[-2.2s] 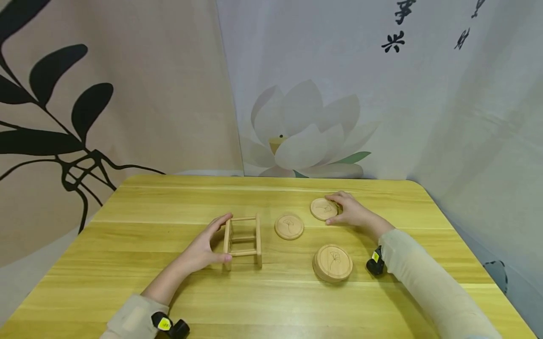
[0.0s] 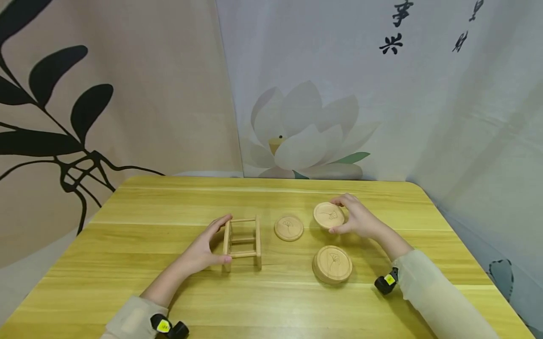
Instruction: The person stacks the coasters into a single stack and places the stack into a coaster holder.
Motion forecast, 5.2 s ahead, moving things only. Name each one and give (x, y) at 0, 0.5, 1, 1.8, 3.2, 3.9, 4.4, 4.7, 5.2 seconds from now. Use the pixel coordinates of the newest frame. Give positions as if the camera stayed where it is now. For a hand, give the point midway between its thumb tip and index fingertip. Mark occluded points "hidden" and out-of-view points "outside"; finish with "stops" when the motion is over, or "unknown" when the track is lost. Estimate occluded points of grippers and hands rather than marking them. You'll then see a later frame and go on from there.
round wooden coaster: (328, 215) (332, 224) (335, 236) (334, 256) (335, 262) stops
right hand: (324, 216) (327, 226) (330, 238) (330, 258) (330, 265) (326, 245) (312, 226) (301, 216) (291, 209)

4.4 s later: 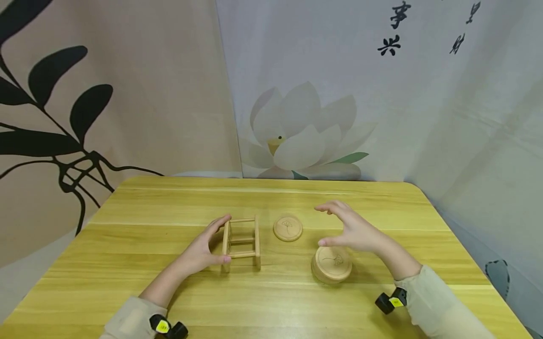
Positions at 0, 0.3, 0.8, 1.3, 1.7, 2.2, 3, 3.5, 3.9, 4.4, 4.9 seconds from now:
round wooden coaster: (288, 228) (288, 228) (288, 228) (288, 228) (288, 228) (289, 227) (292, 228) (296, 226) (297, 224) (303, 216) (310, 212)
right hand: (311, 224) (300, 215) (291, 208) (290, 211) (289, 224) (287, 228) (288, 228) (291, 226) (293, 224) (298, 217) (306, 213)

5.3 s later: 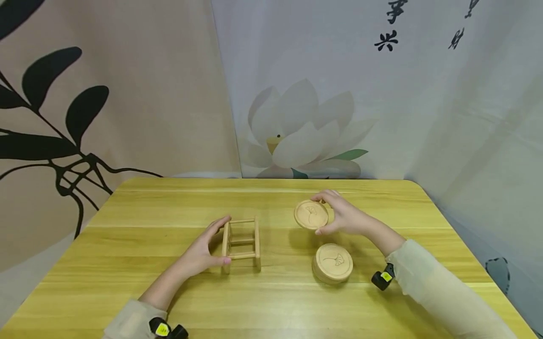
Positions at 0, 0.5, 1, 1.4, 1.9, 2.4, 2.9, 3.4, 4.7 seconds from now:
round wooden coaster: (311, 215) (318, 223) (324, 232) (329, 236) (334, 245) (336, 253) stops
right hand: (307, 216) (315, 224) (320, 233) (326, 238) (330, 247) (332, 254) (332, 257) (331, 258) (335, 252)

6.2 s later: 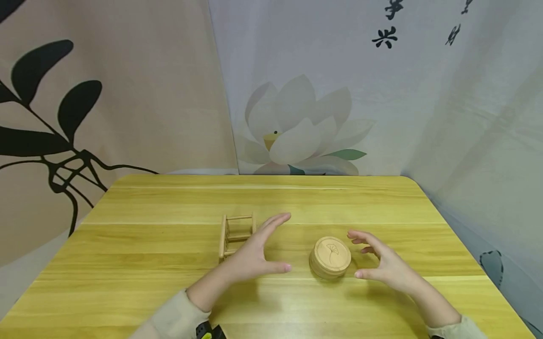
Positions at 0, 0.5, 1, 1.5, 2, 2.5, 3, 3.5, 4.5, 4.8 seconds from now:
left hand: (286, 238) (303, 247) (311, 249) (315, 251) (319, 251) stops
right hand: (346, 252) (342, 254) (338, 256) (336, 256) (334, 258) (332, 258) (330, 259) stops

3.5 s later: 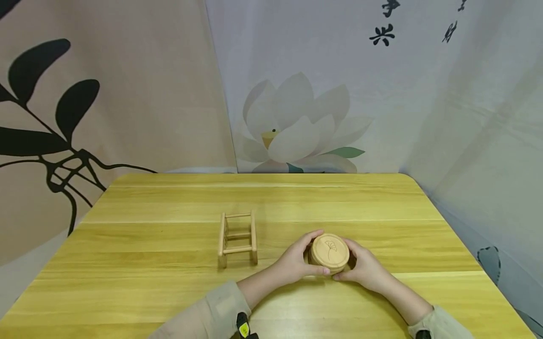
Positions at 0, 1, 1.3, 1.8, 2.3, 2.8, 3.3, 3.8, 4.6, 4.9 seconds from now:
round wooden coaster: (330, 250) (330, 250) (329, 250) (329, 250) (330, 249) (329, 247) (329, 245) (328, 243) (326, 234) (323, 230)
stack of wooden coasters: (329, 264) (329, 263) (329, 263) (328, 263) (329, 263) (329, 261) (329, 260) (329, 258) (332, 250) (331, 244)
left hand: (322, 249) (321, 250) (321, 250) (320, 250) (320, 249) (320, 248) (319, 245) (318, 243) (316, 234) (314, 231)
right hand: (327, 257) (326, 258) (327, 258) (327, 257) (328, 256) (328, 255) (329, 254) (331, 250) (335, 241) (333, 236)

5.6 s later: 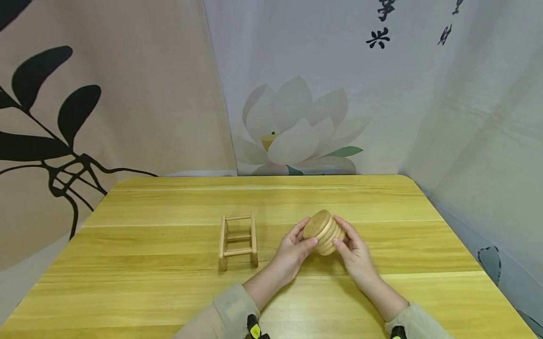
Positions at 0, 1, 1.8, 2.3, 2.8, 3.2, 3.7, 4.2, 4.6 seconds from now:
round wooden coaster: (321, 228) (318, 225) (315, 227) (315, 227) (316, 227) (316, 228) (316, 229) (317, 230) (309, 233)
round wooden coaster: (317, 224) (313, 223) (305, 225) (272, 226) stops
right hand: (329, 227) (316, 231) stops

